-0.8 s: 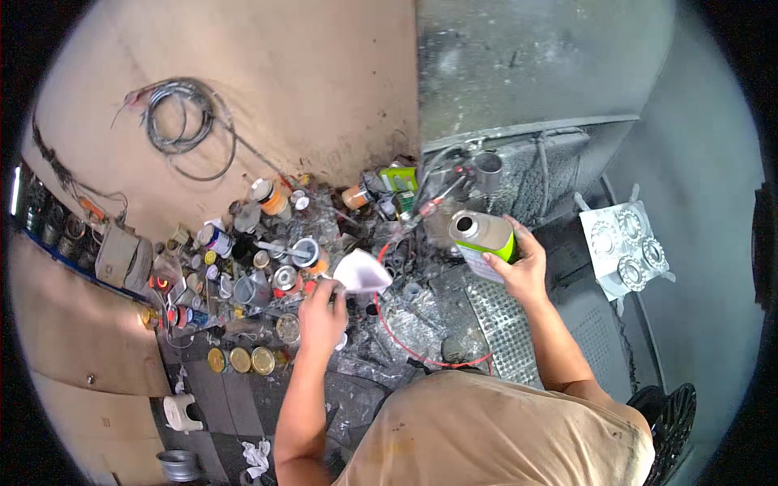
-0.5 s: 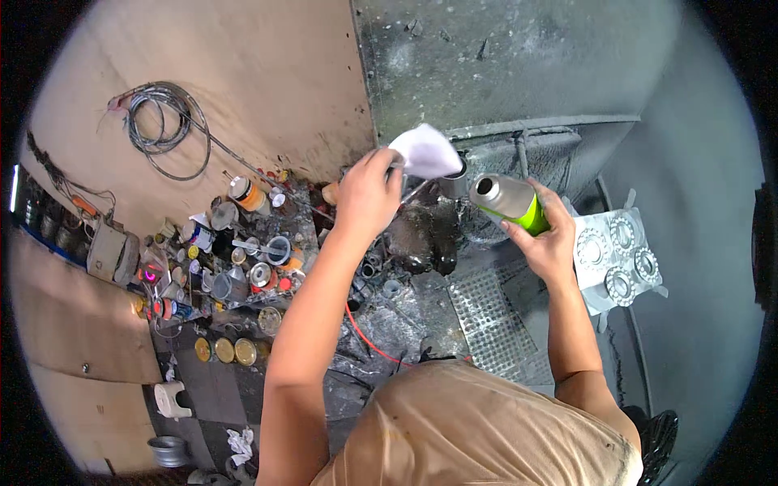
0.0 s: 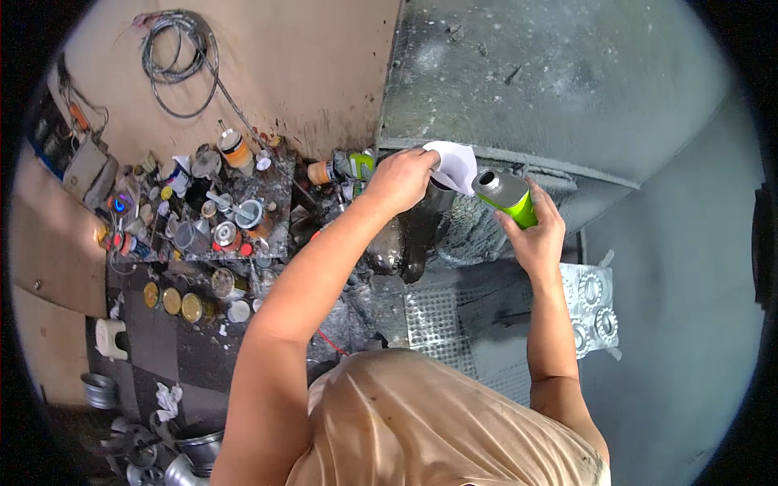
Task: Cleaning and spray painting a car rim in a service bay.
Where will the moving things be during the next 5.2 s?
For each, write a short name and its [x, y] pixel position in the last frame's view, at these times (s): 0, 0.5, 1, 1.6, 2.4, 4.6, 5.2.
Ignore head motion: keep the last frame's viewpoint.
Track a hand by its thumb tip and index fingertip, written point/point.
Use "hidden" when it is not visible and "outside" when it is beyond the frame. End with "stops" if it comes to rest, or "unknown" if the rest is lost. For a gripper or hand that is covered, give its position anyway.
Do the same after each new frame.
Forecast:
white paper paint strainer: [452, 165] [456, 164] [454, 165] [452, 169] hidden [492, 183] [529, 176]
green rectangular metal can: [509, 198] [508, 190] [512, 186] [517, 183] [373, 179] [229, 189] [229, 189]
spray gun with metal cup: [438, 196] [438, 196] [438, 196] [438, 196] [438, 196] [457, 195] [492, 196]
red air hose: [328, 341] [328, 341] [328, 341] [328, 341] [328, 341] [285, 292] [321, 315]
left hand: [427, 168]/[432, 161] [431, 178]/[438, 167] [432, 183]/[436, 177] [335, 235]/[331, 220] [252, 435]/[251, 434] [205, 381]/[205, 383] [236, 366]/[234, 355]
right hand: [504, 213]/[530, 178] [501, 202]/[518, 161] [503, 197]/[512, 152] [511, 191]/[523, 147] [452, 123]/[468, 120] [423, 194]/[426, 200] [443, 192]/[451, 196]

